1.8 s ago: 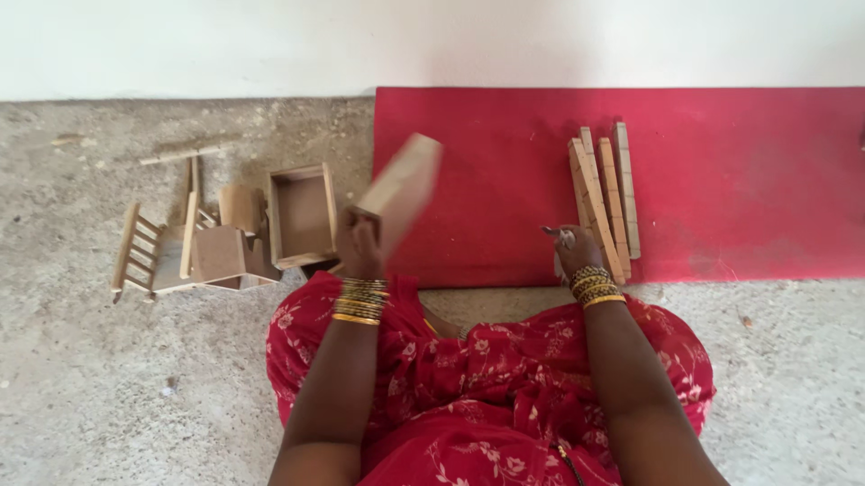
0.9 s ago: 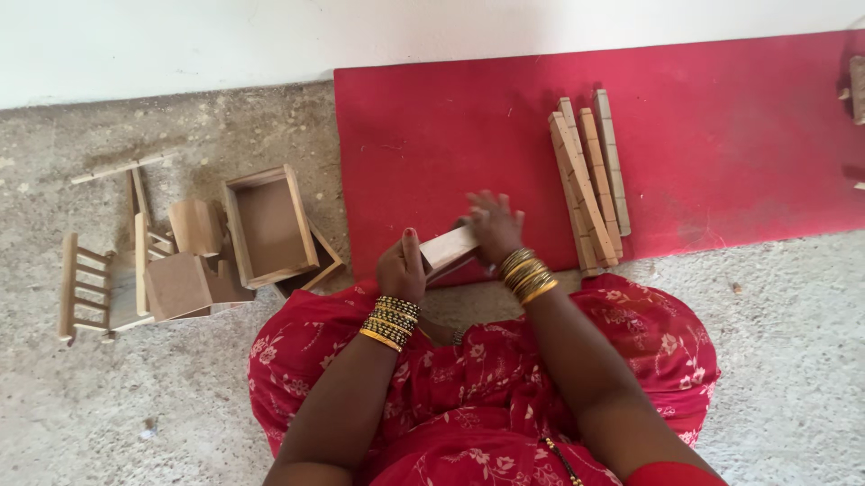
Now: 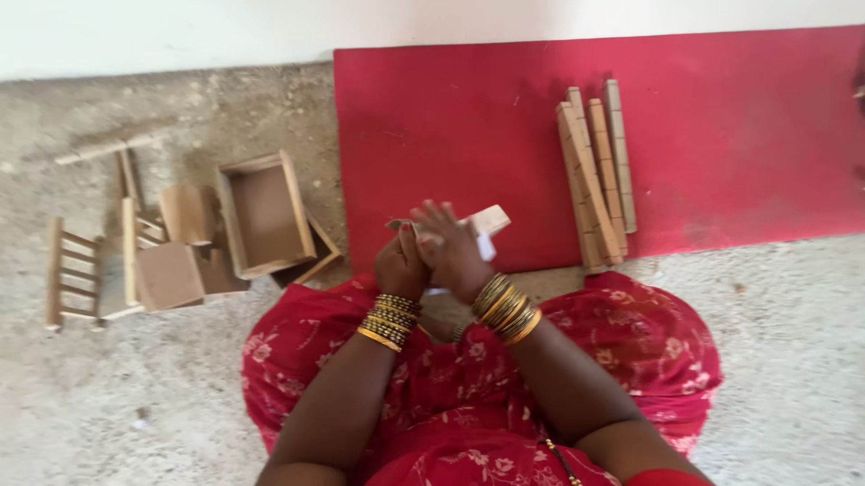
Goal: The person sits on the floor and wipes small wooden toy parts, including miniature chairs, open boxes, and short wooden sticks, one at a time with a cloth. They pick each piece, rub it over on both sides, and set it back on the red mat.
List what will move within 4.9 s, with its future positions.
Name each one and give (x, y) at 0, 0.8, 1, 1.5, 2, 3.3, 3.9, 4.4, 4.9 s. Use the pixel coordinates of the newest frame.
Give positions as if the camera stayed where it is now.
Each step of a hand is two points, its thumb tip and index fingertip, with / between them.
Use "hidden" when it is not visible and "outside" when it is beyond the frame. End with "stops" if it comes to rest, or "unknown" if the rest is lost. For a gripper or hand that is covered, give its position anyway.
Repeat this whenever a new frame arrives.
open wooden box: (469, 234) (457, 243) (471, 245) (464, 226) (452, 192) (490, 246) (464, 245) stops
grey wiping cloth: (453, 243) (473, 216) (510, 221) (536, 230) (459, 299) (586, 214) (459, 246) (471, 246) (475, 238)
left hand: (405, 225)/(421, 255) (420, 222)/(419, 259) (423, 218)/(422, 252) (383, 211)/(408, 215) (364, 214)/(403, 199) (423, 226)/(433, 218) (443, 230)/(434, 192) (443, 224)/(439, 196) (443, 222)/(440, 195)
right hand: (425, 251)/(418, 212) (468, 207)/(467, 194) (527, 193)/(510, 194) (524, 202)/(512, 196) (439, 283)/(438, 278) (583, 194)/(562, 191) (454, 247)/(453, 243) (468, 243)/(468, 236) (469, 243)/(463, 236)

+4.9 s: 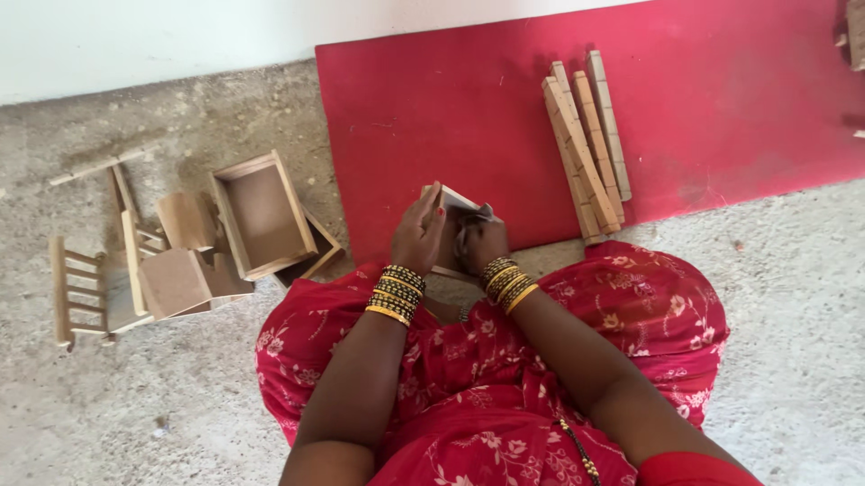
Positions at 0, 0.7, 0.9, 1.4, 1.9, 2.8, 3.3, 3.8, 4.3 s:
open wooden box: (459, 232) (458, 234) (457, 234) (458, 235) (462, 233) (479, 225) (607, 132) (598, 122) (598, 122)
grey wiping cloth: (473, 224) (472, 219) (444, 188) (476, 191) (448, 260) (534, 280) (589, 209) (579, 191) (602, 171)
left hand: (440, 209)/(434, 183) (435, 204)/(428, 181) (441, 209)/(432, 190) (436, 202)/(433, 181) (446, 206)/(434, 175) (418, 201)/(409, 175) (411, 207)/(411, 201) (398, 200)/(363, 178) (310, 202)/(278, 215)
right hand: (468, 230)/(461, 223) (483, 224)/(479, 222) (457, 205)/(451, 187) (478, 203)/(472, 192) (458, 279)/(455, 285) (539, 212)/(542, 213) (632, 155)/(626, 171) (605, 157)/(609, 149) (622, 160)/(635, 138)

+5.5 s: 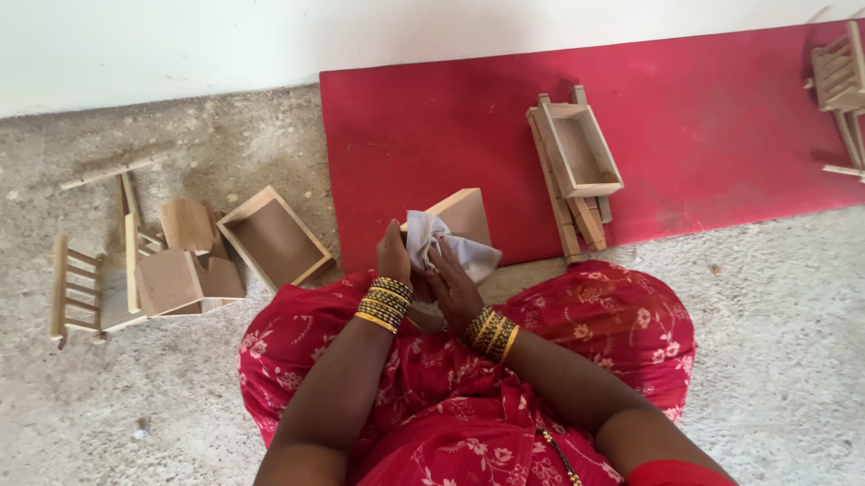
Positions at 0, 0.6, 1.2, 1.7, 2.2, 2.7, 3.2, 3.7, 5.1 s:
open wooden box: (453, 229) (457, 229) (469, 246) (470, 252) (446, 234) (455, 244) (455, 245) (456, 248) (444, 240)
grey wiping cloth: (449, 246) (442, 242) (474, 234) (516, 279) (532, 231) (456, 227) (461, 241) (444, 266) (469, 263)
left hand: (393, 218)/(413, 230) (405, 230)/(422, 240) (411, 234)/(425, 267) (400, 226)/(404, 247) (423, 235)/(398, 188) (439, 235)/(418, 196) (440, 236)/(422, 195) (437, 237)/(422, 199) (431, 224)/(403, 193)
right hand: (441, 262)/(441, 237) (436, 260)/(432, 246) (460, 232)/(456, 230) (528, 207)/(499, 212) (567, 212)/(553, 216) (440, 254)/(443, 235) (446, 246)/(447, 237) (454, 280)/(447, 274) (477, 272)/(468, 262)

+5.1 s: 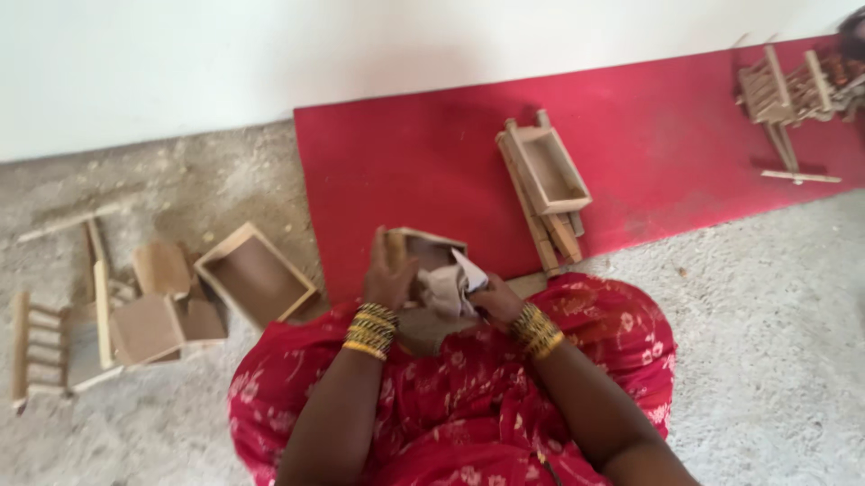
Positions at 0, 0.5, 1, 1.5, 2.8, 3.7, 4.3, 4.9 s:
open wooden box: (427, 263) (428, 257) (491, 223) (524, 189) (523, 176) stops
open wooden box: (255, 277) (255, 277) (255, 277) (255, 277) (372, 224) (444, 269) (448, 266) (442, 237)
grey wiping cloth: (451, 285) (479, 311) (509, 291) (495, 261) (478, 246) (478, 233) (492, 242) (450, 299)
left hand: (412, 249)/(382, 220) (376, 242)/(362, 224) (372, 245)/(371, 238) (376, 254)/(372, 247) (328, 235)/(339, 250) (402, 262)/(423, 280) (377, 252)/(407, 274) (368, 256)/(395, 262)
right hand: (460, 293)/(450, 283) (475, 275)/(475, 288) (511, 258)/(512, 253) (522, 231)/(520, 244) (473, 233)/(481, 249) (457, 242)/(455, 230) (491, 225)/(481, 222) (445, 275)/(420, 287)

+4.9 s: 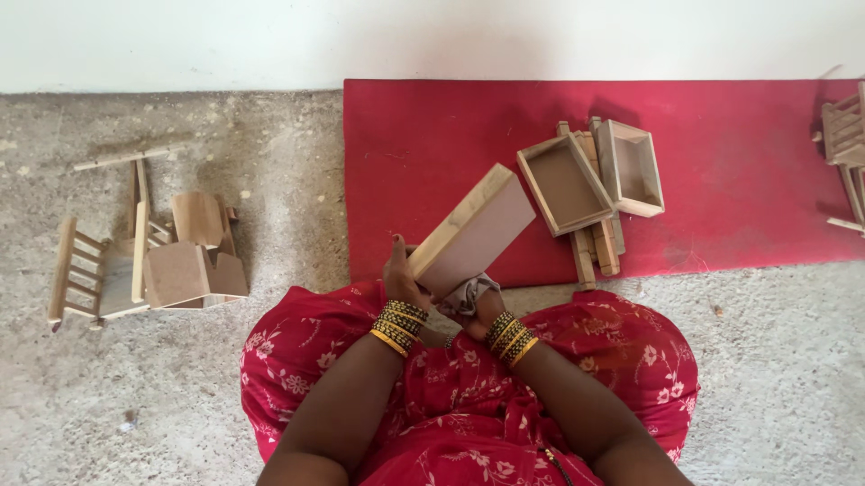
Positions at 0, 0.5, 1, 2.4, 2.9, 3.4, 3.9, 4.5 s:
open wooden box: (472, 232) (449, 218) (442, 216) (492, 255) (468, 257) stops
grey wiping cloth: (468, 294) (472, 291) (483, 258) (563, 237) (575, 250) (465, 236) (475, 242) (475, 242)
left hand: (394, 238)/(420, 248) (410, 238)/(431, 250) (406, 238)/(426, 239) (431, 242)/(442, 257) (429, 258)/(421, 222) (450, 252)/(439, 223) (451, 251)/(443, 225) (457, 247)/(451, 221)
right hand: (467, 269)/(441, 277) (473, 280)/(457, 278) (502, 247)/(487, 251) (560, 227)/(548, 223) (595, 224)/(582, 215) (453, 269)/(450, 247) (462, 255)/(460, 248) (470, 259)/(473, 240)

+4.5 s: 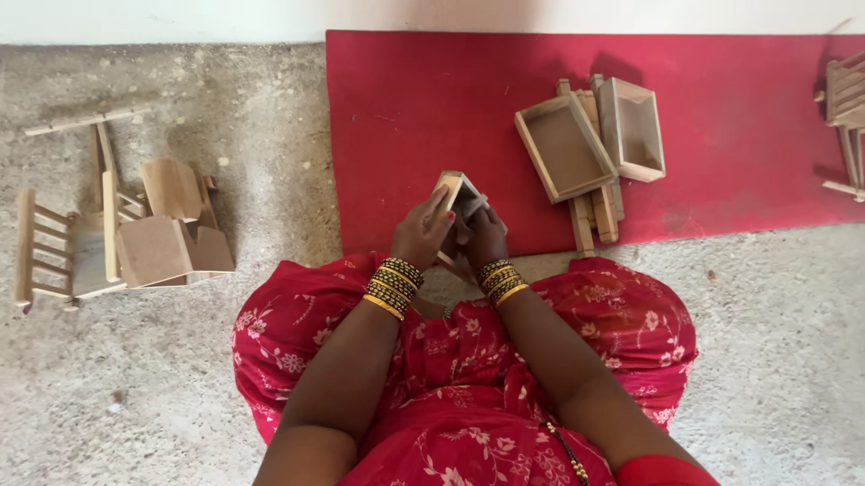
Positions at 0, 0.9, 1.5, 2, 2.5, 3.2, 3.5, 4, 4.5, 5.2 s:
open wooden box: (458, 223) (461, 221) (569, 144) (598, 136) stops
grey wiping cloth: (468, 209) (459, 246) (563, 171) (589, 140) (491, 224) (501, 220) (517, 219) (501, 212) (470, 216) (452, 233)
wooden toy truck: (173, 229) (173, 229) (173, 229) (173, 229) (173, 229) (212, 210) (309, 161) (461, 204) (461, 215) (440, 201)
left hand: (451, 215)/(444, 188) (432, 202)/(422, 183) (437, 205)/(440, 201) (451, 224)/(446, 216) (308, 158)/(278, 149) (200, 169)/(196, 184) (290, 159)/(286, 143) (445, 181)/(472, 194) (407, 193)/(461, 192) (386, 170)/(404, 167)
right hand: (462, 226)/(466, 206) (455, 269)/(457, 242) (564, 186)/(563, 171) (589, 161)/(592, 154) (493, 232)/(491, 199) (517, 213)/(510, 207) (531, 204)/(522, 201) (505, 209)/(505, 201) (444, 231)/(442, 206) (458, 270)/(444, 237)

